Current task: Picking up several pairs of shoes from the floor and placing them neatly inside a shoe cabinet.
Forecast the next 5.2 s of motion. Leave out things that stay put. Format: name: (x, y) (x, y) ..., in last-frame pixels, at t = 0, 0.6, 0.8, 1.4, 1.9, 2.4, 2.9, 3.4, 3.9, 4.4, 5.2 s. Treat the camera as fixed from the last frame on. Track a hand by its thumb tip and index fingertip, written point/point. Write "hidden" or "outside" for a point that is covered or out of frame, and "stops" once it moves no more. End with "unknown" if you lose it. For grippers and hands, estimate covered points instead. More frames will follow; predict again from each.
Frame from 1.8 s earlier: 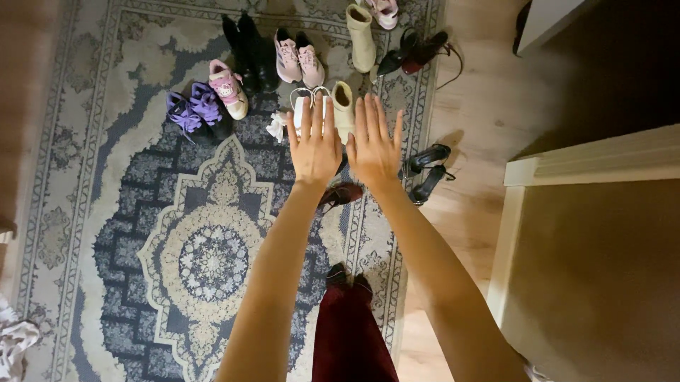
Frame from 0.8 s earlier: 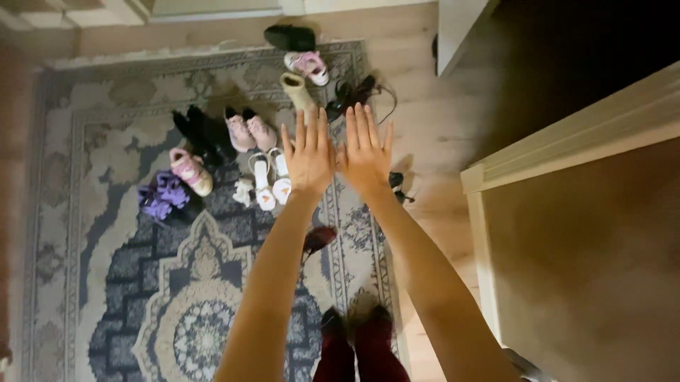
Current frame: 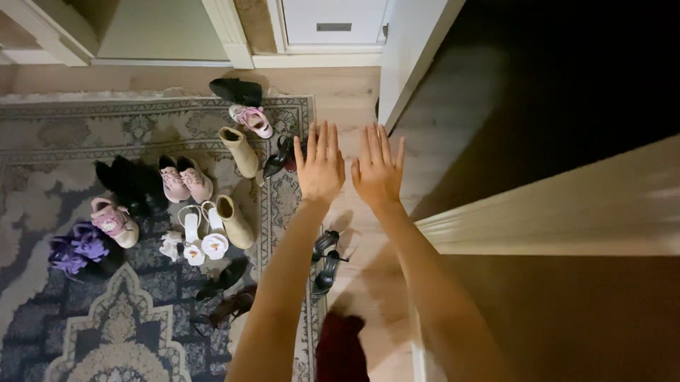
white cabinet door with mirrored front: (416, 53) (416, 53) (416, 53) (416, 53) (416, 53) (390, 80) (388, 63) (366, 64) (313, 64) (306, 70) (322, 72)
black loafer with gold buckle: (377, 108) (377, 108) (377, 108) (377, 108) (377, 108) (377, 108) (377, 108) (377, 108) (377, 108) (372, 109) (335, 141)
left hand: (338, 153)/(329, 124) (305, 112)/(292, 84) (298, 101)/(284, 75) (306, 87)/(298, 69) (328, 108)/(322, 96) (376, 124)/(371, 100) (390, 88)/(380, 73) (363, 101)/(362, 91) (320, 82)/(310, 76) (311, 83)/(301, 74) (325, 91)/(321, 87)
right hand: (356, 157)/(366, 128) (328, 105)/(331, 73) (320, 95)/(320, 65) (317, 82)/(315, 63) (329, 107)/(329, 94) (375, 135)/(379, 130) (398, 90)/(401, 85) (361, 86)/(371, 81) (333, 82)/(338, 69) (366, 118)/(371, 111) (338, 147)/(339, 149)

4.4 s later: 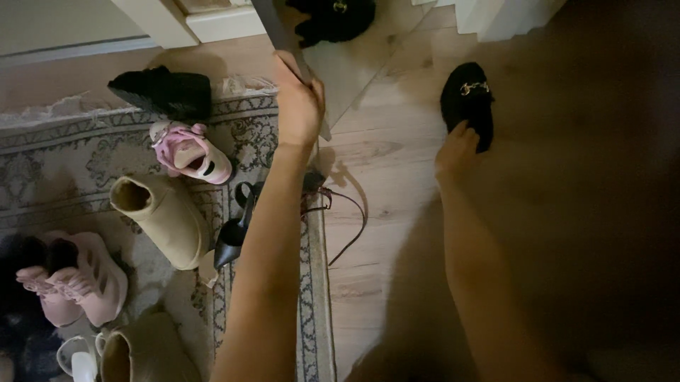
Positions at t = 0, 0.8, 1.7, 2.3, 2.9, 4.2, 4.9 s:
white cabinet door with mirrored front: (287, 53) (338, 57) (522, 54) (448, 122) stops
black loafer with gold buckle: (467, 106) (366, 199) (332, 180) (276, 170) (127, 236) (72, 153) (75, 146)
black loafer with gold buckle: (163, 93) (163, 93) (163, 93) (163, 93) (163, 93) (169, 74) (174, 79)
left hand: (312, 78)/(281, 53) (348, 107)/(338, 92) (499, 163)/(471, 125) (256, 165)/(267, 133) (162, 215)/(168, 199) (115, 190)/(107, 171) (124, 189)/(112, 160)
right hand: (450, 135)/(466, 118) (372, 222)/(373, 223) (346, 208)/(346, 199) (315, 174)/(303, 168) (191, 201)/(165, 188) (198, 83)/(202, 48) (201, 98)/(200, 60)

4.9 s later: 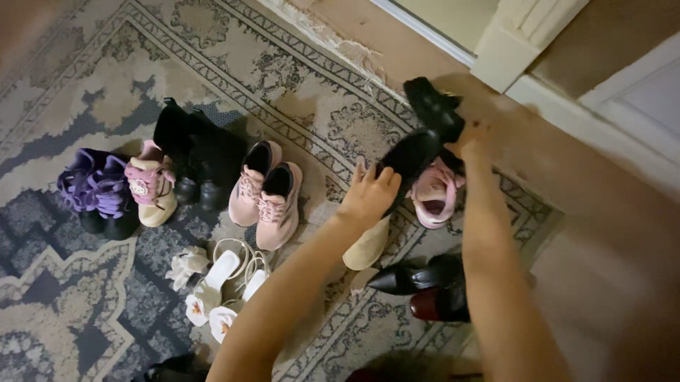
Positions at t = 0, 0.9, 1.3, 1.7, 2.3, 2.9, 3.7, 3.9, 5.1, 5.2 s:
black loafer with gold buckle: (406, 162) (462, 210) (448, 228) (457, 216) (442, 219) (456, 205) hidden hidden hidden hidden
black loafer with gold buckle: (436, 114) (442, 127) (414, 179) (414, 180) (418, 183) (401, 193) (645, 307) outside hidden hidden
left hand: (379, 200)/(395, 175) (437, 222)/(441, 213) (436, 235)/(442, 216) (435, 229)/(444, 207) (414, 196)/(415, 194) (412, 214)/(419, 206) outside outside unknown
right hand: (444, 144)/(472, 118) (478, 147)/(475, 142) (455, 188)/(446, 183) (453, 214)/(453, 203) (417, 218)/(437, 206) (437, 231)/(442, 209) outside unknown

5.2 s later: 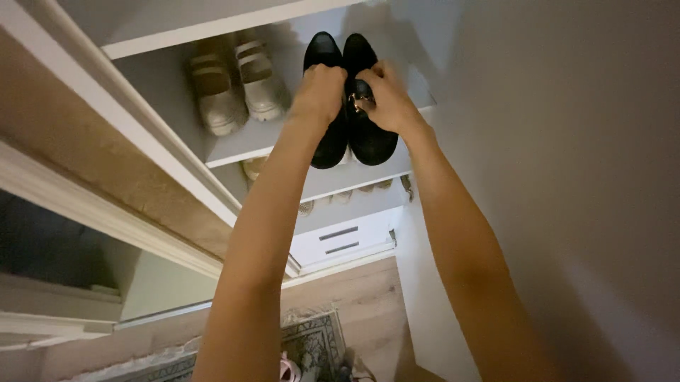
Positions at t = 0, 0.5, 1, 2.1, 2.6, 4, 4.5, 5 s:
black loafer with gold buckle: (368, 100) (359, 76) (360, 58) (347, 33) (350, 35) (394, 41) (414, 46) (417, 48)
black loafer with gold buckle: (325, 100) (318, 76) (311, 61) (291, 39) (293, 40) (342, 39) (372, 43) (362, 57)
beige Mary Jane shoe: (260, 82) (260, 82) (260, 82) (260, 82) (260, 82) (260, 82) (260, 82) (321, 50)
left hand: (332, 86)/(340, 83) (323, 62)/(316, 35) (338, 87)/(318, 60) (330, 67)/(301, 39) (333, 72)/(312, 42) (373, 78)/(356, 43) (397, 81)/(379, 45) (323, 100)/(328, 67)
right hand: (359, 104)/(358, 78) (361, 70)/(371, 34) (350, 91)/(354, 54) (333, 67)/(347, 32) (336, 68)/(338, 43) (378, 78)/(385, 48) (397, 81)/(422, 44) (395, 81)/(413, 47)

